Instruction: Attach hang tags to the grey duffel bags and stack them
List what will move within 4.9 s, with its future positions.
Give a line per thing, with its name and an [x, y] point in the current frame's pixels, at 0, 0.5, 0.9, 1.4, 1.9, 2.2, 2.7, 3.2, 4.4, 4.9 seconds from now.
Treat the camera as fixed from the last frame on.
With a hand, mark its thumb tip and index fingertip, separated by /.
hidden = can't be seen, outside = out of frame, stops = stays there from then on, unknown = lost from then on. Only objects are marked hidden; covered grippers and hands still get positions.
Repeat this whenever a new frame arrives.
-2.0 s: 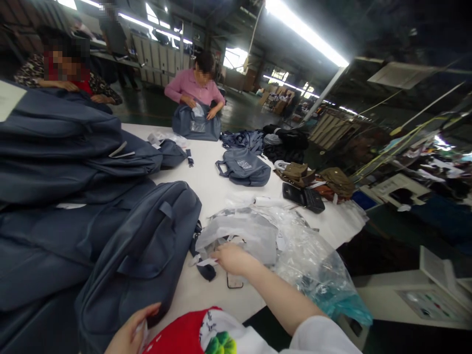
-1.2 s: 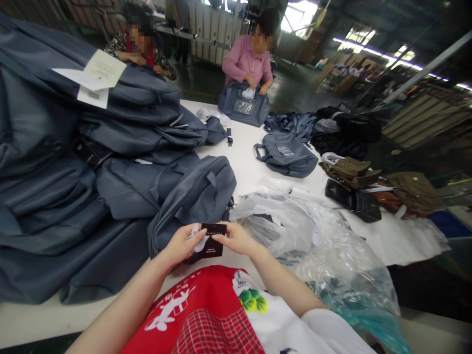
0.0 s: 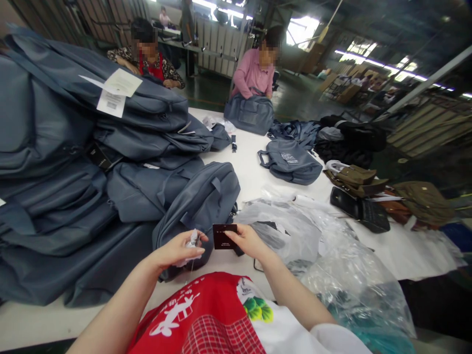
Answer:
black and white hang tags: [224, 237] [217, 251] [210, 250] [201, 251] [200, 259] [206, 257] [207, 257] [210, 257] [204, 272] [162, 279]
crumpled white bundle of tag strings: [192, 243] [194, 239] [197, 240] hidden hidden hidden hidden hidden [203, 252] [167, 257]
left hand: [203, 251]/[206, 241] [205, 243]/[209, 230] [205, 237]/[212, 232] [209, 241]/[212, 241] [211, 249]/[216, 246] [215, 248]/[218, 243] [215, 245]/[218, 252] [215, 244]/[213, 255] [214, 258]/[212, 247] [174, 251]/[172, 261]
right hand: [227, 232]/[224, 234] [218, 245]/[214, 245] [211, 246]/[209, 247] [213, 247]/[214, 238] [228, 226]/[225, 228] [234, 212]/[233, 216] [226, 215]/[226, 220] [222, 236]/[216, 223] [216, 231]/[221, 240] [182, 231]/[175, 235]

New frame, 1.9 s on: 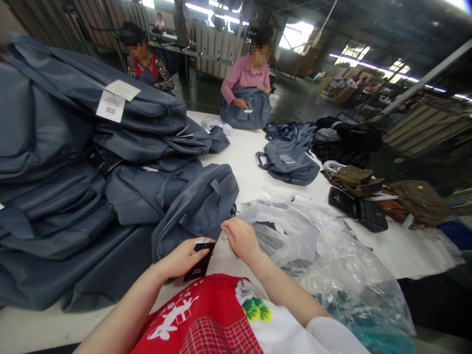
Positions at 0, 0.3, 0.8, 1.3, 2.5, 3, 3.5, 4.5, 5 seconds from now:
black and white hang tags: [199, 260] [205, 258] [206, 258] [208, 258] [203, 273] [161, 281] [130, 251] [171, 226] [161, 228]
grey duffel bag: [196, 209] [196, 209] [196, 209] [196, 209] [196, 209] [196, 209] [189, 214] [206, 193] [193, 219]
crumpled white bundle of tag strings: hidden hidden hidden hidden [202, 253] [166, 258] [122, 224] [174, 206] [181, 214]
left hand: [210, 249]/[215, 247] [213, 249]/[216, 244] [214, 245]/[217, 253] [214, 245]/[211, 256] [212, 259]/[211, 248] [173, 253]/[172, 263] [139, 216]/[140, 226] [186, 204]/[180, 215] [187, 225]/[181, 213]
right hand: [226, 227]/[224, 228] [232, 212]/[231, 217] [224, 215]/[224, 221] [220, 237]/[215, 224] [214, 231]/[220, 241] [181, 232]/[174, 236] [196, 202]/[193, 202] [186, 211]/[183, 212] [186, 201]/[189, 204]

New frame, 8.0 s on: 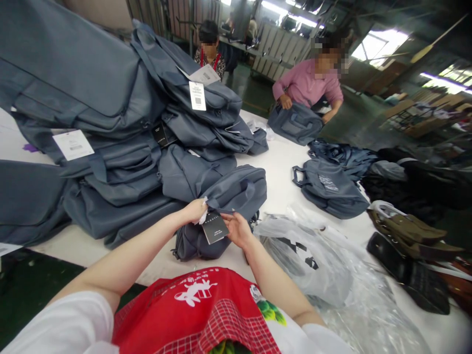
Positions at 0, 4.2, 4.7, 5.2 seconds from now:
black and white hang tags: [215, 230] [150, 29] stops
grey duffel bag: [223, 208] [206, 100] stops
grey duffel bag: [295, 123] [269, 196] [257, 197] [230, 223]
crumpled white bundle of tag strings: [204, 211] [221, 225] [216, 215] hidden
left hand: [210, 202]/[209, 209] [229, 215]/[222, 226] [220, 214]/[218, 217] unknown
right hand: [229, 213]/[221, 217] [303, 199]/[301, 205] [291, 162]/[288, 170] [239, 194]/[236, 202]

